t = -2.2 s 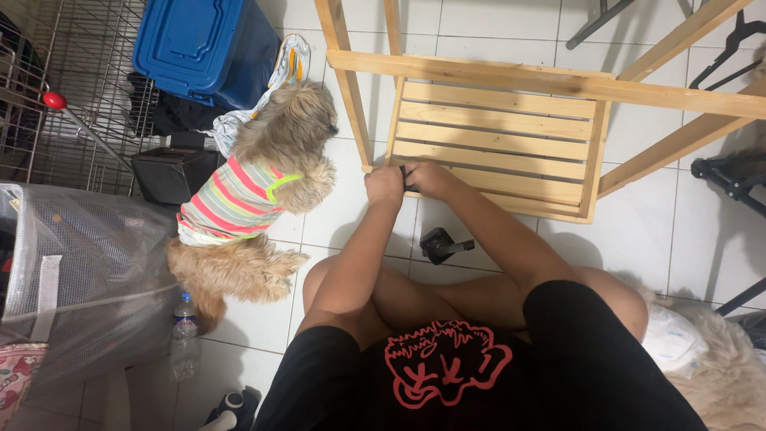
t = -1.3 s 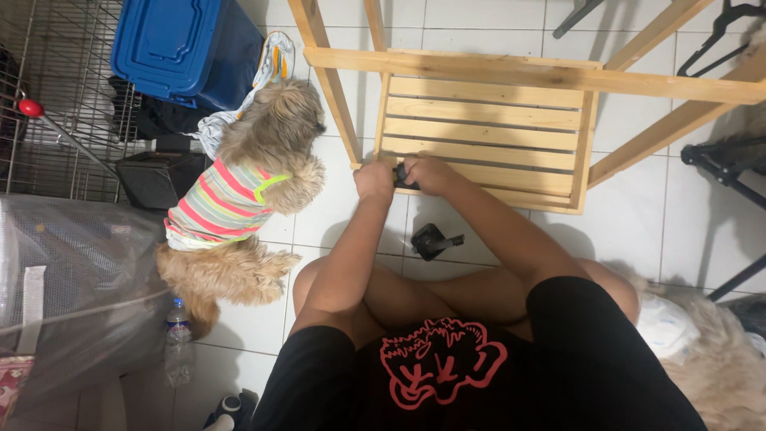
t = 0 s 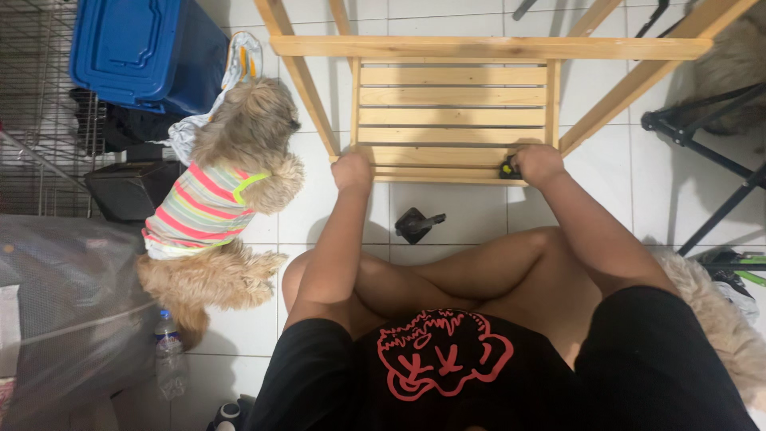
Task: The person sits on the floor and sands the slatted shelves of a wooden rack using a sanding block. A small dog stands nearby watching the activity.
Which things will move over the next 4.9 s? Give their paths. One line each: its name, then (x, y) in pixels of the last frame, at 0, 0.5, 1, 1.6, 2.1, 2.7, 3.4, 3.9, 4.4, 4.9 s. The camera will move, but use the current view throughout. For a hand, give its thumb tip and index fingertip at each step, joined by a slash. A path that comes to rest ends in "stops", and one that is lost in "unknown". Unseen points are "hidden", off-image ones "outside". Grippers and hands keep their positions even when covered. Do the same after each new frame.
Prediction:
dark gray and yellow cloth pad: (510, 166) (378, 159) (385, 164) (478, 165) (512, 152) (364, 145) (465, 147) (523, 146) (372, 124) (393, 128)
left hand: (358, 163)/(360, 167) (359, 163)/(362, 168) (357, 163)/(360, 168) (357, 162)/(359, 165) (363, 173)/(358, 169) (359, 167)/(351, 152) (357, 157)/(347, 146) (359, 159)/(349, 146) (356, 153)/(347, 135) (357, 159)/(343, 137)
right hand: (523, 166)/(518, 171) (395, 163)/(381, 165) (405, 169)/(394, 169) (500, 166)/(484, 168) (512, 150)/(517, 152) (364, 155)/(363, 150) (469, 157)/(463, 152) (528, 161)/(531, 156) (374, 129)/(370, 123) (393, 137)/(398, 136)

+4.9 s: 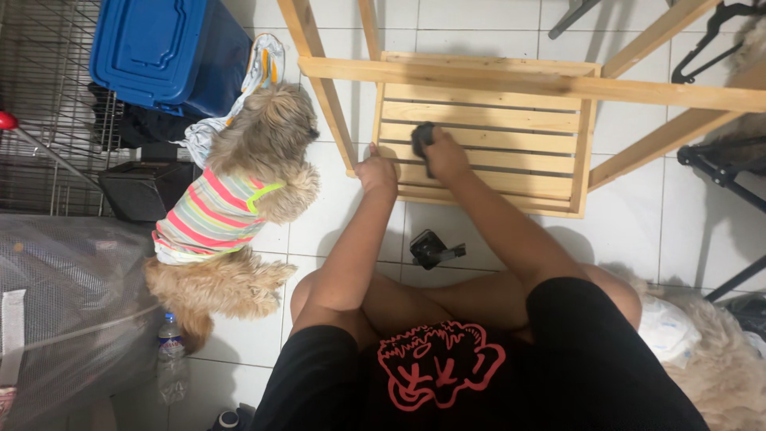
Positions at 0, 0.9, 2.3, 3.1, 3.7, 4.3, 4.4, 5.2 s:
dark gray and yellow cloth pad: (423, 140) (562, 150) (448, 111) (565, 119) (414, 77) (439, 73) (450, 74) (566, 85)
right hand: (422, 150)/(427, 148) (559, 171)/(563, 166) (449, 134)/(442, 115) (555, 140)/(566, 120) (415, 89)/(421, 79) (436, 89)/(437, 75) (446, 81)/(458, 65) (553, 96)/(567, 78)

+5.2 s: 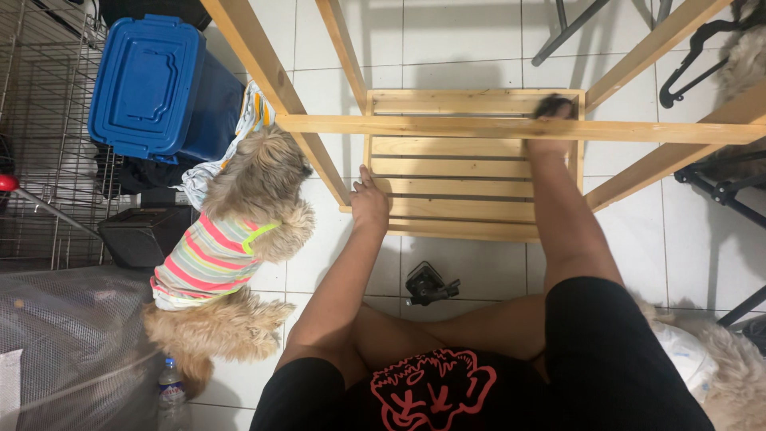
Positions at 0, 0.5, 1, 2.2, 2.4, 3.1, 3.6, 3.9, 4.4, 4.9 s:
dark gray and yellow cloth pad: (553, 108) (551, 159) (545, 198) (510, 218) (497, 207) (495, 199) (456, 175) (387, 133) (363, 98) (347, 142)
black spray bottle: (427, 284) (427, 284) (427, 284) (440, 278) (434, 280) (429, 277) (419, 273) (411, 263) stops
left hand: (375, 201)/(366, 183) (383, 231)/(371, 176) (389, 237)/(377, 201) (454, 268)/(469, 249) (450, 267)/(464, 251) (444, 270)/(455, 250) (421, 292)/(430, 241) (376, 232)/(353, 198) (369, 227)/(359, 201) (367, 223)/(357, 219)
right hand: (540, 118)/(554, 101) (548, 169)/(556, 165) (547, 207)/(551, 198) (519, 222)/(516, 200) (509, 209)/(503, 191) (516, 194)/(500, 181) (472, 173)/(462, 159) (392, 139)/(394, 124) (369, 97)/(368, 91) (362, 151)/(347, 145)

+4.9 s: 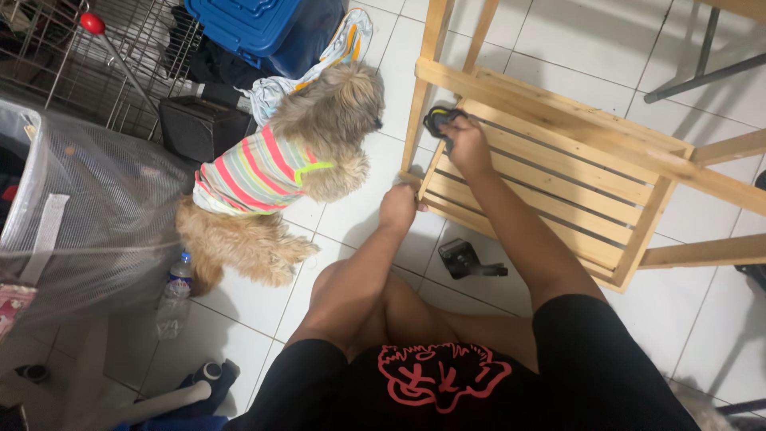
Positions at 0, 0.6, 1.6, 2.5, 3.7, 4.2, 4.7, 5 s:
dark gray and yellow cloth pad: (442, 122) (417, 177) (488, 67) (441, 150) (433, 195) (452, 203) (513, 232) (551, 251)
left hand: (425, 207)/(416, 199) (424, 201)/(413, 202) (425, 213)/(418, 194) (431, 208)/(412, 205) (413, 195)/(420, 185) (420, 196)/(421, 188) (419, 197)/(424, 189) (434, 203)/(436, 186)
right hand: (452, 137)/(440, 125) (429, 189)/(417, 184) (480, 80)/(478, 77) (451, 167)/(436, 155) (441, 219)/(432, 208) (461, 228)/(455, 217) (519, 254)/(513, 245) (559, 268)/(550, 259)

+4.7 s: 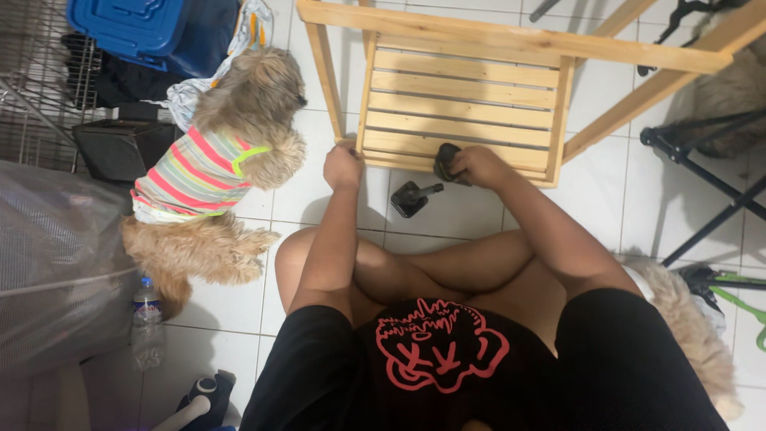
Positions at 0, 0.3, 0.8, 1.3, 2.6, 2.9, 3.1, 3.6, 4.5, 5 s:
dark gray and yellow cloth pad: (449, 162) (485, 167) (485, 157) (445, 161) (471, 158) (385, 156) (379, 156) (426, 164) (552, 179) (583, 60)
black spray bottle: (410, 199) (410, 199) (436, 209) (467, 235) stops
left hand: (354, 155)/(357, 146) (368, 155)/(365, 139) (436, 224)/(446, 200) (423, 172)/(426, 171) (378, 159)/(380, 159) (365, 157)/(368, 156) (363, 153)/(365, 152) (361, 159)/(362, 153) (460, 184)/(460, 181) (478, 190)/(485, 190)
right hand: (459, 179)/(452, 173) (496, 181)/(487, 175) (485, 175)/(485, 160) (450, 188)/(443, 175) (471, 174)/(471, 161) (391, 176)/(385, 166) (388, 174)/(387, 170) (436, 182)/(433, 172) (554, 186)/(556, 176) (573, 69)/(578, 62)

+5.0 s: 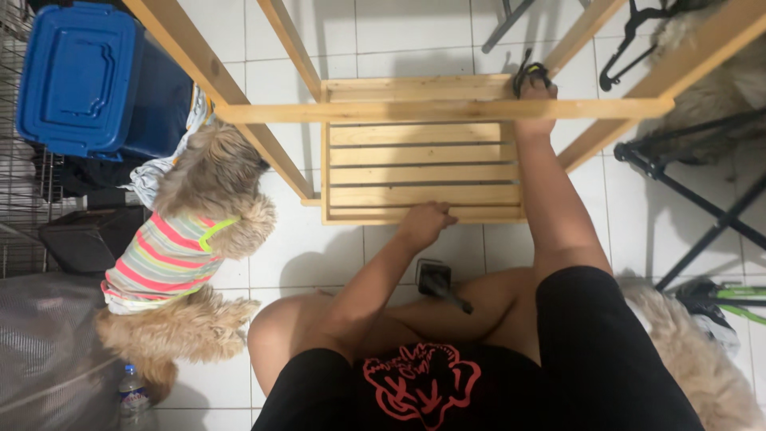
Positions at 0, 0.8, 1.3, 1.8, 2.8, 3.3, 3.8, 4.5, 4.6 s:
dark gray and yellow cloth pad: (531, 79) (531, 128) (528, 160) (540, 204) (528, 93) (535, 138) (531, 167) (538, 225) (534, 211)
right hand: (524, 90)/(527, 81) (520, 143)/(521, 147) (525, 188)/(526, 184) (536, 220)/(534, 214) (519, 108)/(522, 101) (523, 150)/(526, 155) (526, 190)/(527, 188) (543, 230)/(543, 225) (539, 216)/(543, 211)

